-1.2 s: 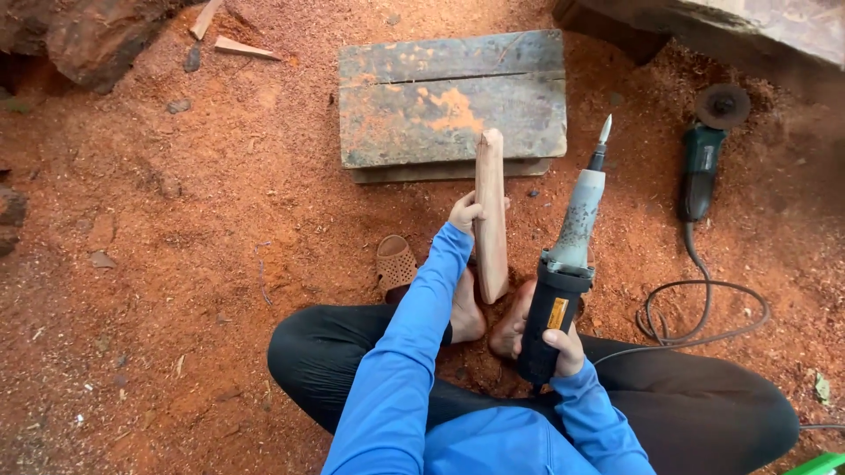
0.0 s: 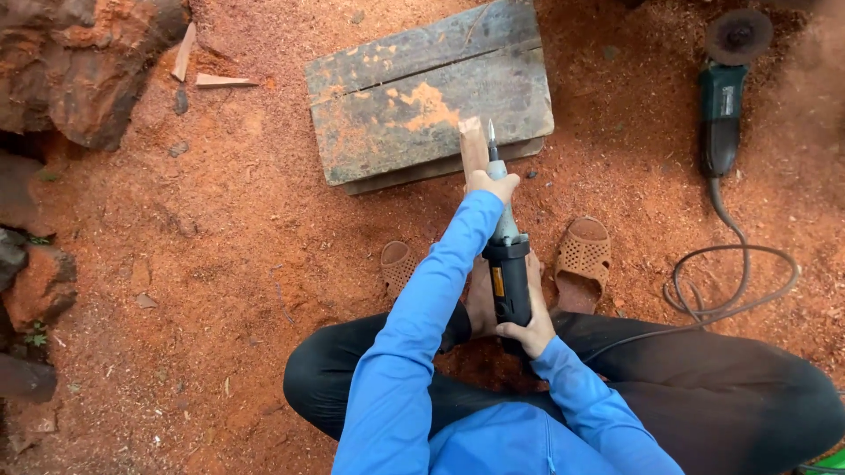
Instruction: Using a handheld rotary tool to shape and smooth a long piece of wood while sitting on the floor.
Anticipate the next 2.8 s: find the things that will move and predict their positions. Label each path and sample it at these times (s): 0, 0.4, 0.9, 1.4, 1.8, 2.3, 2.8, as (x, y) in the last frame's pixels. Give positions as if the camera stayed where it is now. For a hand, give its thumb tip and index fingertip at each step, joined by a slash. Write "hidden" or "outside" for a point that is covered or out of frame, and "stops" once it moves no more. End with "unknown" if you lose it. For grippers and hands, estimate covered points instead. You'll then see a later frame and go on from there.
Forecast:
right hand: (485, 319)/(510, 254) (491, 316)/(511, 289) (492, 316)/(511, 293) (492, 317)/(513, 292) stops

